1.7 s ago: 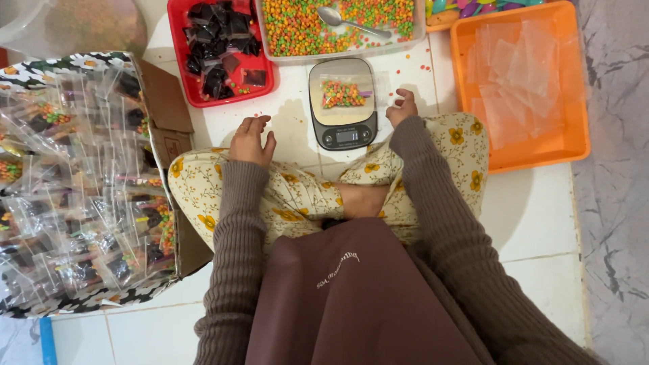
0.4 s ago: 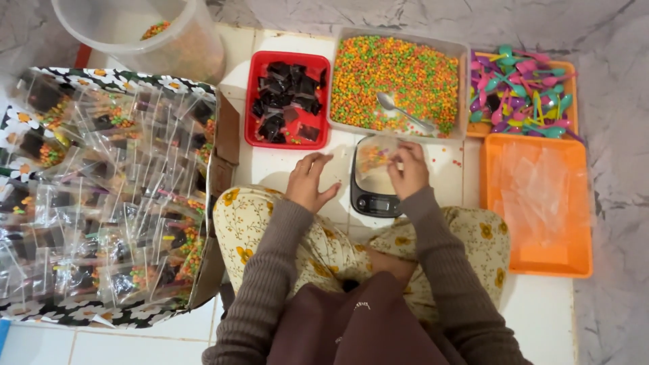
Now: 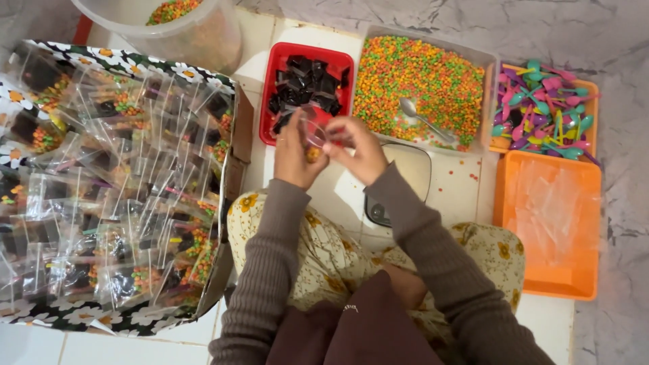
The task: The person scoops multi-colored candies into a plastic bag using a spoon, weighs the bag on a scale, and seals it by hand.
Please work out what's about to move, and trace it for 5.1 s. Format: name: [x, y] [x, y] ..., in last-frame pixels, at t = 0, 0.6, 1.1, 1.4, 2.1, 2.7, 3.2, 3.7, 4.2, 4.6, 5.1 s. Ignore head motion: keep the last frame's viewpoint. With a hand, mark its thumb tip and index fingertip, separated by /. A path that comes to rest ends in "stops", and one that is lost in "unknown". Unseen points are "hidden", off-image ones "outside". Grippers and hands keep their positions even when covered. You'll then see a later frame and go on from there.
clear plastic bag of colorful candies: [313, 142] [290, 132] [296, 128] [306, 130] [332, 156] [371, 195] [388, 254] [394, 260] [394, 253] [398, 252] [401, 254]
small dark sauce sachet: hidden hidden [319, 87] [318, 83] [336, 141] [397, 179] [402, 197] [407, 216] [412, 234] [412, 236] [417, 239]
left hand: [330, 156]/[300, 111] [312, 136]/[271, 104] [314, 133]/[279, 101] [320, 140]/[286, 102] [340, 171]/[327, 125] [391, 214]/[378, 156] [395, 219]/[400, 217] [401, 224]/[403, 222] [401, 220]/[404, 219] [400, 218]/[404, 218] [413, 227]/[409, 216]
right hand: [328, 142]/[330, 129] [327, 109]/[319, 88] [320, 95]/[321, 79] [333, 89]/[329, 66] [348, 153]/[338, 124] [397, 201]/[406, 160] [409, 242]/[411, 202] [419, 256]/[426, 206] [413, 253]/[431, 198] [416, 248]/[436, 196] [421, 240]/[446, 194]

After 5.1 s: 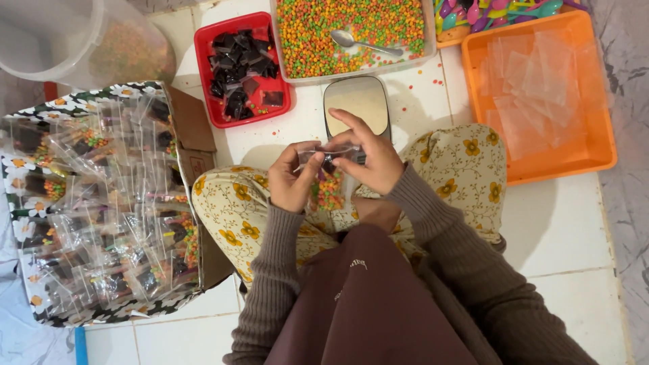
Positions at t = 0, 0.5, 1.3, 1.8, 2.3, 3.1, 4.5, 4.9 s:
clear plastic bag of colorful candies: [329, 182] [322, 189] [335, 188] [336, 191] [337, 189] [338, 187] [129, 296] [161, 249]
small dark sauce sachet: [329, 163] [324, 171] [329, 166] [330, 169] [330, 168] [332, 166] [123, 302] [154, 250]
left hand: [323, 153]/[319, 144] [315, 150]/[323, 147] [310, 149]/[318, 142] [326, 152]/[323, 147] [327, 154]/[322, 147] [312, 144]/[323, 147] [150, 288]/[102, 293] [169, 253]/[160, 245]
right hand: [333, 163]/[331, 109] [332, 179]/[300, 131] [335, 156]/[338, 102] [332, 153]/[338, 94] [332, 154]/[337, 93] [332, 144]/[355, 81] [425, 104]/[439, 85] [420, 109]/[431, 93]

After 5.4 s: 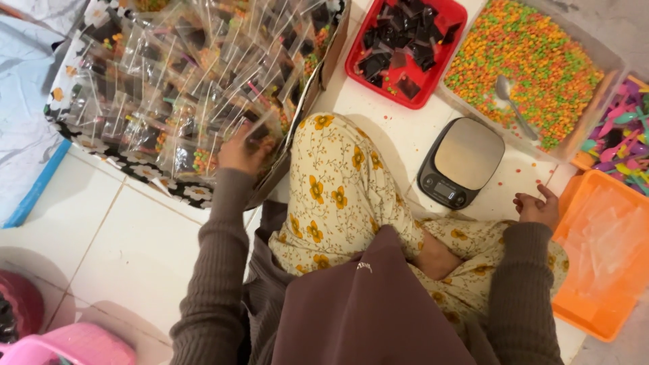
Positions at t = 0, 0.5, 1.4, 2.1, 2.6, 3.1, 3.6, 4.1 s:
clear plastic bag of colorful candies: [253, 132] [143, 21] [181, 39] hidden hidden hidden hidden hidden
small dark sauce sachet: [258, 134] [134, 18] [177, 36] hidden hidden hidden hidden hidden
small clear zip bag: hidden hidden hidden hidden hidden [577, 262] [579, 268] [595, 280]
left hand: [268, 150]/[260, 131] [158, 33]/[131, 22] [202, 57]/[190, 57] [356, 110]/[358, 100] [383, 141]/[381, 130] [381, 135]/[376, 129] [377, 130]/[379, 126] [631, 335]/outside
right hand: [524, 195]/[538, 187] [523, 195]/[535, 187] [516, 194]/[521, 186] [536, 194]/[535, 191] [586, 247]/[594, 246] [548, 272]/[576, 277] [589, 282]/[591, 283] [636, 284]/[636, 279]

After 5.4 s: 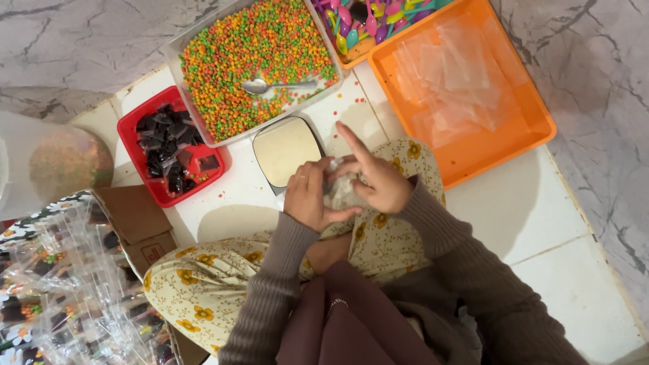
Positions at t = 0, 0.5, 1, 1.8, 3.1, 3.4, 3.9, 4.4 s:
small clear zip bag: [342, 187] [303, 189] [264, 211] [258, 194] [222, 205] [211, 209] [204, 207] [208, 202]
small pink plastic spoon: hidden hidden hidden [330, 59] [219, 203] [207, 204] [201, 204] [204, 199]
metal spoon: [275, 86] [275, 86] [275, 86] [275, 86] [275, 86] [275, 85] [265, 79] [258, 104]
left hand: [360, 211]/[331, 161] [318, 199]/[292, 162] [286, 218]/[250, 187] [287, 199]/[247, 167] [260, 214]/[208, 180] [246, 211]/[197, 182] [238, 210]/[189, 183] [242, 205]/[194, 177]
right hand: [355, 181]/[339, 120] [332, 132]/[320, 117] [370, 41]/[370, 25] [321, 81]/[320, 45] [273, 126]/[265, 116] [305, 93]/[302, 81] [286, 90]/[275, 80] [269, 104]/[261, 103]

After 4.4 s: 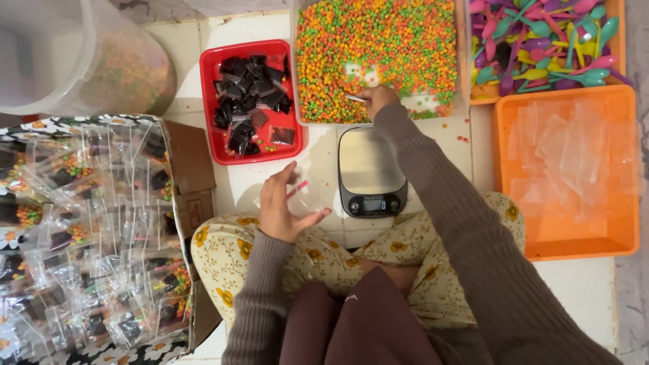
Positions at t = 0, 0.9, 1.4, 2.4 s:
small clear zip bag: [296, 195] [326, 94] [337, 86] [287, 108]
metal spoon: [352, 97] [382, 82] [367, 80] [361, 100]
left hand: [331, 212]/[294, 164] [348, 113]/[325, 64] [356, 97]/[336, 57] [309, 121]/[286, 88]
right hand: [365, 104]/[357, 98] [410, 76]/[396, 80] [392, 92]/[383, 74] [380, 115]/[367, 101]

